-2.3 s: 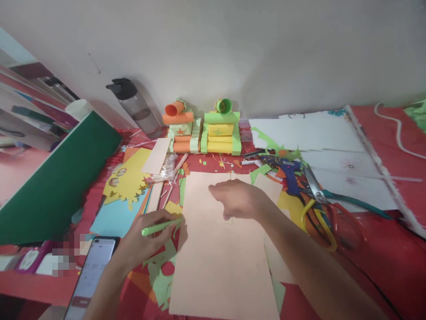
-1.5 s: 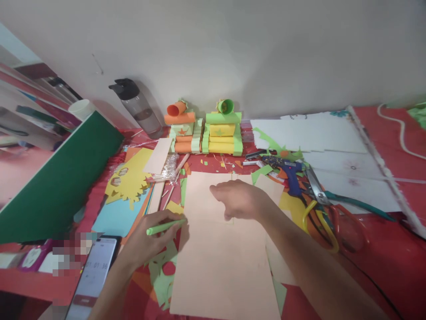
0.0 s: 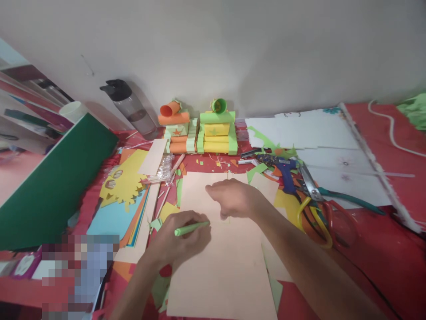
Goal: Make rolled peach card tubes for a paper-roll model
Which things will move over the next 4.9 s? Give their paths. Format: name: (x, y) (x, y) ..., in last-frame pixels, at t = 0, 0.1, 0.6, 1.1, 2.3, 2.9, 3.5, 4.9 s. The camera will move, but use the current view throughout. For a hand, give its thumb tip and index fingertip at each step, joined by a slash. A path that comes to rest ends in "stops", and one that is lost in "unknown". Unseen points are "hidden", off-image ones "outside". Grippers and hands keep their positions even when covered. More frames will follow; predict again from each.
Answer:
green pen: (192, 228) (186, 228) (145, 228) (167, 229) hidden hidden hidden hidden
small peach card template: (201, 197) (201, 198) (201, 197) (201, 197) (209, 199) (209, 188) (184, 173) (178, 172)
left hand: (201, 228)/(208, 227) (195, 227)/(201, 225) (162, 223)/(163, 223) (179, 225)/(184, 224) (185, 199)/(192, 183) (201, 176)/(203, 176) (183, 153)/(190, 147) (173, 206)/(165, 208)

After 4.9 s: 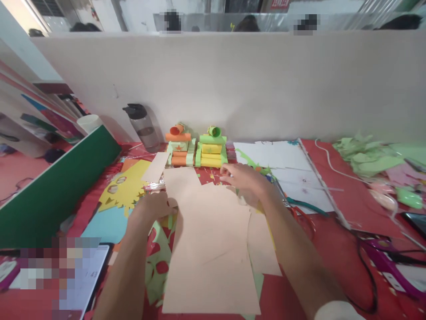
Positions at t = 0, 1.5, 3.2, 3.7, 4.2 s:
green pen: hidden (210, 189) (210, 176) (208, 178) hidden
peach card rectangle: (212, 204) (212, 204) (212, 204) (212, 199) (205, 175)
left hand: (172, 210)/(164, 212) (198, 195)/(205, 191) (196, 203)/(193, 194) (192, 201)/(190, 200) (185, 178)/(182, 184)
right hand: (223, 179)/(224, 178) (222, 186)/(227, 184) (226, 180)/(222, 182) (223, 186)/(216, 189) (266, 187)/(263, 181)

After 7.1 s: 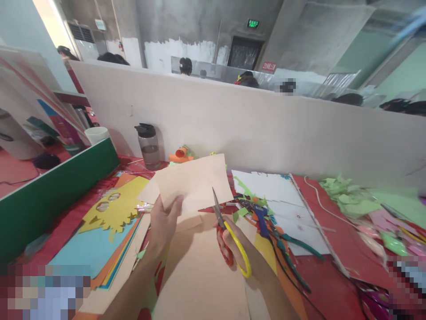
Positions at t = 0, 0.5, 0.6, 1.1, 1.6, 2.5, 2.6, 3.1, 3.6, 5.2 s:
red and yellow scissors: (226, 235) (227, 235) (227, 235) (227, 235) (226, 236) (226, 233) (226, 232) (227, 231) (227, 230) (236, 232)
peach card rectangle: (194, 184) (195, 185) (195, 185) (196, 185) (195, 185) (199, 187) (199, 186) (201, 189) (201, 189) (207, 199)
left hand: (182, 198)/(177, 193) (181, 197)/(176, 192) (181, 197)/(176, 193) (182, 198)/(178, 195) (181, 197)/(177, 195) (184, 199)/(181, 198) (184, 199)/(181, 197) (187, 199)/(184, 195) (188, 199)/(185, 195) (191, 201)/(191, 199)

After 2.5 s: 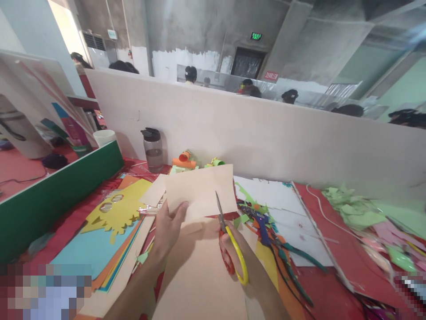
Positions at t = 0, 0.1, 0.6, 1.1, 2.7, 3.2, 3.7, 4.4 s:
red and yellow scissors: (227, 238) (227, 238) (228, 237) (227, 236) (236, 237) stops
peach card rectangle: (201, 192) (201, 191) (203, 193) (203, 193) (209, 204) (209, 209) (208, 211) (210, 215)
left hand: (186, 203)/(183, 201) (186, 203)/(183, 201) (189, 203)/(186, 199) (190, 203)/(187, 199) (193, 206)/(193, 203) (194, 207)/(198, 212) (196, 209)/(196, 219) (196, 211)/(195, 222)
right hand: (223, 231)/(218, 234) (221, 231)/(217, 234) (221, 230)/(217, 229) (223, 227)/(218, 231) (229, 230)/(228, 233) unknown

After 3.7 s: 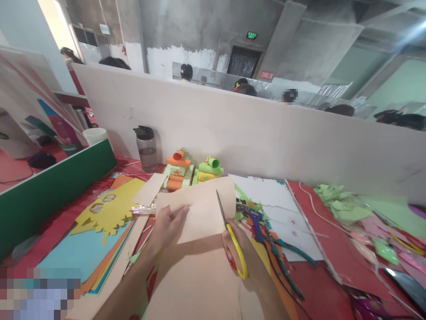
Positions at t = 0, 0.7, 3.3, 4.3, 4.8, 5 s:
red and yellow scissors: (229, 234) (230, 234) (255, 228) (226, 239) (216, 237) (211, 243)
peach card rectangle: (202, 210) (203, 214) (215, 217) hidden hidden hidden
left hand: (190, 208)/(190, 218) (190, 210)/(189, 221) (182, 233)/(202, 215) unknown
right hand: (219, 229)/(222, 237) (220, 229)/(219, 233) (237, 224)/(240, 217) (214, 234)/(220, 210) (221, 242)/(207, 227) (215, 235)/(204, 235)

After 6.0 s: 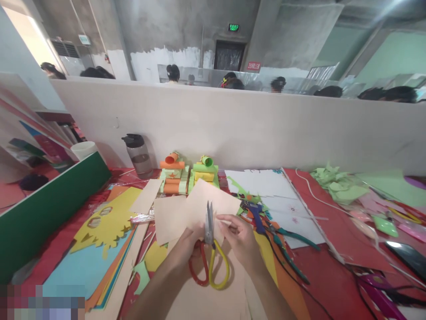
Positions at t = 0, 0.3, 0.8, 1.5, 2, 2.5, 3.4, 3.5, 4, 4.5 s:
red and yellow scissors: (213, 247) (219, 250) (223, 241) (207, 231) (200, 238) (200, 239) (200, 241) (201, 239) (208, 238) (208, 240)
peach card rectangle: (212, 206) (228, 201) (225, 201) (239, 196) (247, 199) (239, 200) (234, 201) (234, 201) (233, 194) (233, 196)
right hand: (221, 221)/(217, 218) (244, 210)/(244, 203) (237, 214)/(236, 204) (240, 217)/(240, 206) (249, 210)/(253, 200) (245, 210)/(250, 194) (235, 217)/(238, 196) (236, 216)/(239, 196) (238, 213)/(242, 195) (238, 212)/(242, 195)

